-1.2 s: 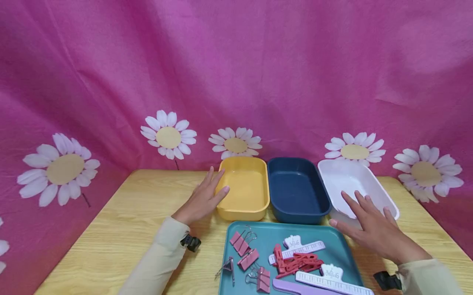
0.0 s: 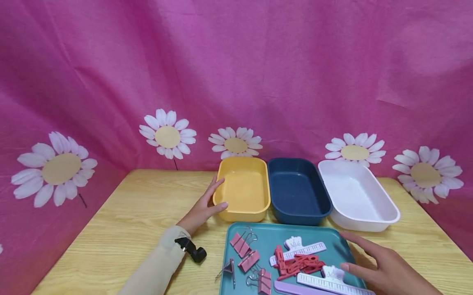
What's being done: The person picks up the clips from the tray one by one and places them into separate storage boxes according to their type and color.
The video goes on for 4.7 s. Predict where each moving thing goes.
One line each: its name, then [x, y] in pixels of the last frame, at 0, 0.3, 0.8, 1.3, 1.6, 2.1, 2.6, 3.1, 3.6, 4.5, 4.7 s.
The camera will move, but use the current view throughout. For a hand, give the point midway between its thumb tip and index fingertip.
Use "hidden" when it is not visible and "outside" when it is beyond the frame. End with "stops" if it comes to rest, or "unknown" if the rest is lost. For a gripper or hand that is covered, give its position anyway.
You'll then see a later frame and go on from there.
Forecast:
long lilac piano-pattern clip: [335, 284] [335, 284] [335, 284] [334, 284] [335, 285] [334, 280] [333, 275] [337, 271] [337, 261] [328, 217] [328, 209]
right hand: [340, 244] [346, 254] [358, 274] [362, 285] [363, 284] unknown

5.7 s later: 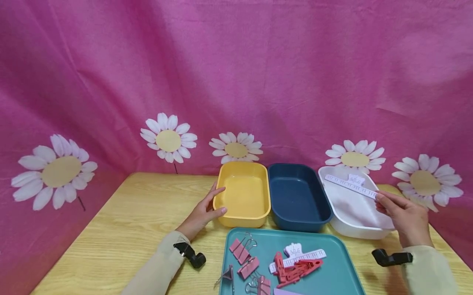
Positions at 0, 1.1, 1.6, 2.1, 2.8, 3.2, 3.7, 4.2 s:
long lilac piano-pattern clip: [353, 185] [357, 201] [355, 202] [357, 201] [359, 204] stops
right hand: [373, 189] [375, 195] [373, 196] [377, 196] [376, 196] [372, 194] [354, 195] [336, 217]

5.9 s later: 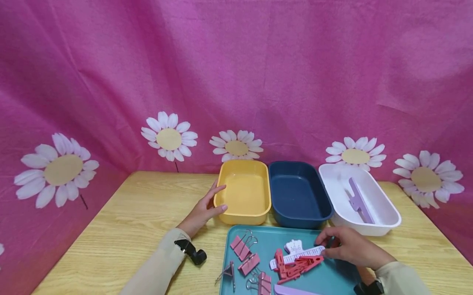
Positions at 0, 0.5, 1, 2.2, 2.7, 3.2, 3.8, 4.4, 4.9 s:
long lilac piano-pattern clip: [297, 254] [297, 254] [299, 252] [300, 247] [299, 246] [301, 239] [308, 223] [325, 204] [336, 199]
right hand: [317, 245] [317, 247] [319, 246] [318, 244] [318, 243] [319, 237] [327, 225] [341, 212] [351, 207]

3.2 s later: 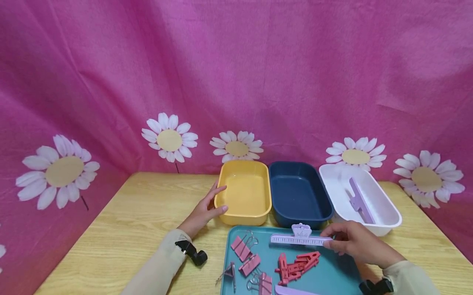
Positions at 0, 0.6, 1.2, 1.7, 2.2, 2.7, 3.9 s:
long lilac piano-pattern clip: [302, 239] [308, 224] [325, 205] [336, 199] [349, 195] [355, 196] [358, 207]
right hand: [320, 237] [328, 226] [342, 212] [352, 208] [363, 206] [370, 206] [375, 208]

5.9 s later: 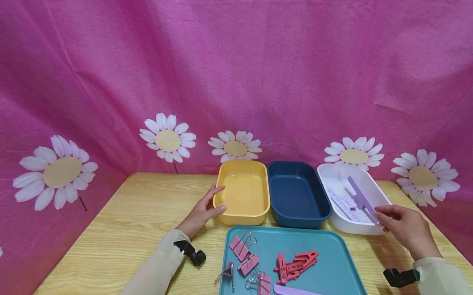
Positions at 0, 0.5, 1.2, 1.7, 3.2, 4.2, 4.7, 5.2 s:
long lilac plastic clip: [296, 292] [296, 292] [296, 292] [296, 292] [296, 292] [299, 293] [303, 293] [311, 293]
right hand: [372, 207] [365, 206] [346, 219] [337, 237] [341, 289] [339, 294] [340, 294] [342, 291]

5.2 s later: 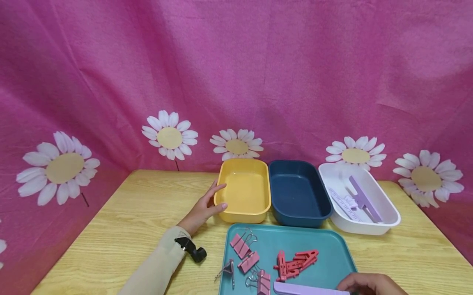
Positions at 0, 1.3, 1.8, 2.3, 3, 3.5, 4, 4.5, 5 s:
long lilac plastic clip: [311, 291] [317, 288] [323, 262] [320, 228] [321, 196] [328, 190] [335, 188] [344, 190] [352, 191]
right hand: [341, 289] [345, 279] [347, 256] [343, 224] [343, 195] [346, 190] [352, 190] [359, 192] [366, 194]

